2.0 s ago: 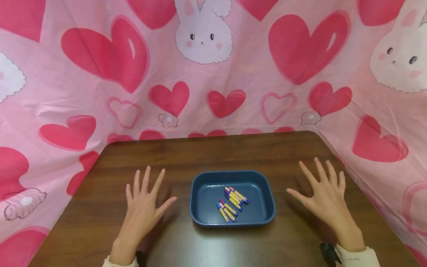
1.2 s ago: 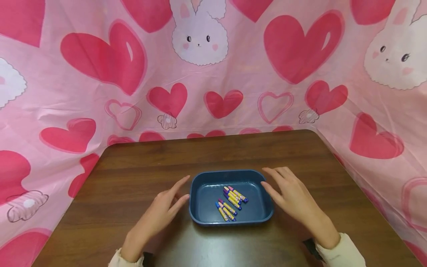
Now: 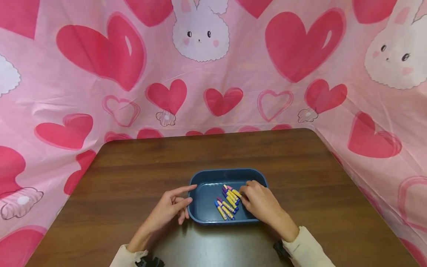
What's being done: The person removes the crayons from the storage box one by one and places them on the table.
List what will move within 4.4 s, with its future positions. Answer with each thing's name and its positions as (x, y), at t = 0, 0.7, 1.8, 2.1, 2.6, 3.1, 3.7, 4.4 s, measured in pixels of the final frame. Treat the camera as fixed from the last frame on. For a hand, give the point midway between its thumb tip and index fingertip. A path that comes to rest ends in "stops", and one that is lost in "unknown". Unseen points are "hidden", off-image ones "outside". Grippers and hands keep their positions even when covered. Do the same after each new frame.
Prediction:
pink crayon with yellow wrapper: (236, 193) (237, 188) (274, 175) (277, 186) (275, 192) stops
right hand: (240, 199) (242, 193) (280, 183) (283, 194) (281, 202) (281, 203) (280, 191) (254, 186)

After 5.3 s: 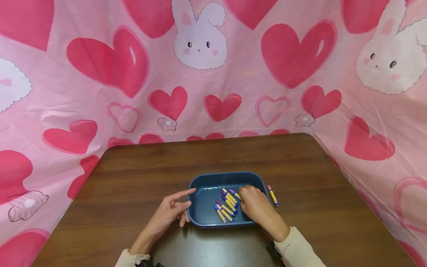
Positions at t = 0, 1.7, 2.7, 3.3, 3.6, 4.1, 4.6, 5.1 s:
lilac crayon with yellow wrapper: (238, 196) (250, 186) (275, 185) (275, 194) stops
right hand: (243, 202) (255, 192) (279, 191) (281, 199) (281, 200) (282, 201) (281, 199) (283, 186)

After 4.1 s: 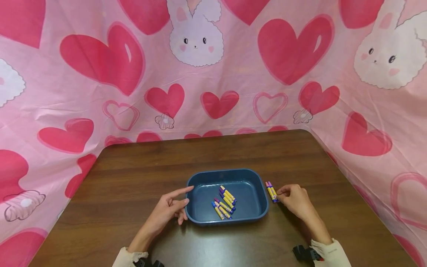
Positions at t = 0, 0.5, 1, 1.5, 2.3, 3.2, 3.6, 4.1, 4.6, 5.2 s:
cream crayon with yellow wrapper: (228, 194) (228, 194) (228, 194) (228, 194) (227, 194) (230, 195) (231, 196) (232, 196) (232, 187) (247, 188)
right hand: (279, 198) (279, 196) (280, 183) (255, 182) (227, 195) (231, 199) (233, 199) (235, 203) (233, 191) (249, 191)

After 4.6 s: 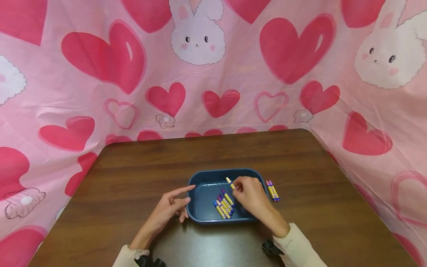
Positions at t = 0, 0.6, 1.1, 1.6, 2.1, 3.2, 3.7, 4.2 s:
cream crayon with yellow wrapper: (233, 186) (247, 187) (267, 179) (276, 184) (277, 188) stops
right hand: (234, 190) (249, 190) (270, 182) (278, 186) (280, 190) (280, 189) (280, 184) (277, 185)

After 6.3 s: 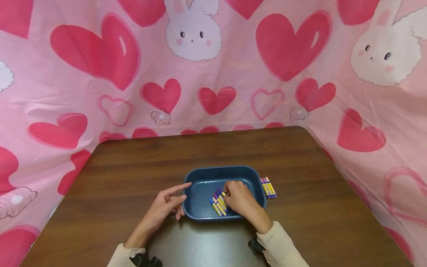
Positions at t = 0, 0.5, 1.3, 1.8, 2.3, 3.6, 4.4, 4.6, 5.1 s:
dark purple crayon with yellow wrapper: (224, 196) (225, 196) (226, 187) (229, 185) (252, 175) (274, 187) stops
right hand: (225, 197) (226, 198) (225, 188) (229, 187) (253, 176) (277, 186) (276, 188) (276, 188) (278, 181)

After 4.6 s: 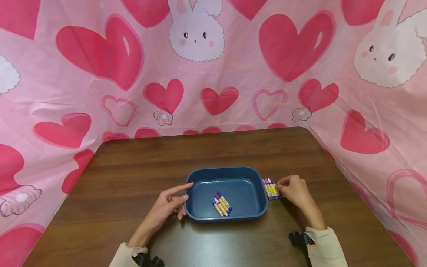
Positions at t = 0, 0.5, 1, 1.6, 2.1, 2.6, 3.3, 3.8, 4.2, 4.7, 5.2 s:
dark blue crayon with yellow wrapper: (224, 201) (224, 201) (224, 201) (224, 201) (223, 201) (224, 202) (224, 199) (227, 192) (238, 185) (260, 177) (273, 180)
right hand: (278, 189) (281, 182) (264, 180) (228, 193) (224, 203) (227, 205) (227, 203) (225, 193) (237, 186) (260, 179) (275, 180)

